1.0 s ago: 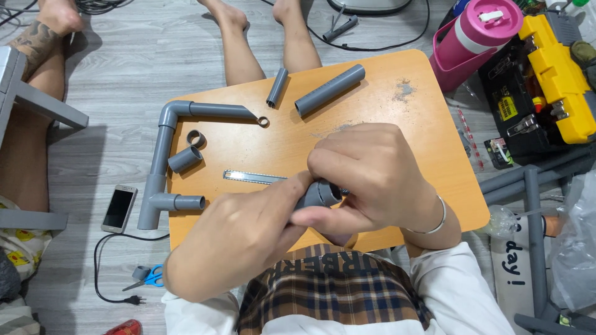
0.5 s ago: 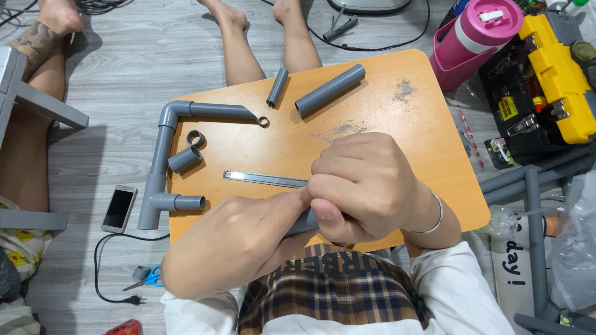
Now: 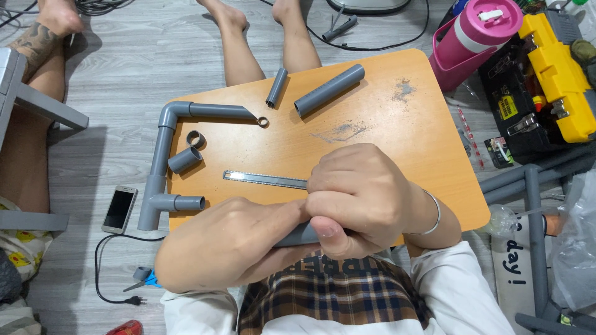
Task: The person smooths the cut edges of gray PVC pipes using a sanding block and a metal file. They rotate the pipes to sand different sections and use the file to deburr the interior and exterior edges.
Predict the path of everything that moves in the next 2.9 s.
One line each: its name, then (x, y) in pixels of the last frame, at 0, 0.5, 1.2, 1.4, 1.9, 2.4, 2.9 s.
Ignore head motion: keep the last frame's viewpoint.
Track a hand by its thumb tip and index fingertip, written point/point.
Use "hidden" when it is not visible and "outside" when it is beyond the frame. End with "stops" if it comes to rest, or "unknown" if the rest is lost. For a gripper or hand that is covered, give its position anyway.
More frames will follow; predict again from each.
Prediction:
gray PVC pipe with a partly cut end: (300, 234) (283, 210) (274, 200) (273, 196) (284, 195) (276, 160) (283, 154)
hacksaw blade with black taped handle: (299, 184) (299, 184) (299, 184) (327, 189) (304, 141) (288, 191) (265, 171)
left hand: (309, 249)/(303, 226) (297, 227)/(302, 184) (287, 224)/(293, 179) (292, 216)/(292, 170) (285, 209)/(290, 160) (281, 186)/(279, 148) (270, 173)/(272, 128)
right hand: (309, 217)/(318, 220) (342, 158)/(338, 151) (350, 196)/(341, 172) (360, 196)/(356, 180) (333, 159)/(333, 156) (325, 183)/(321, 158) (325, 173)/(319, 154)

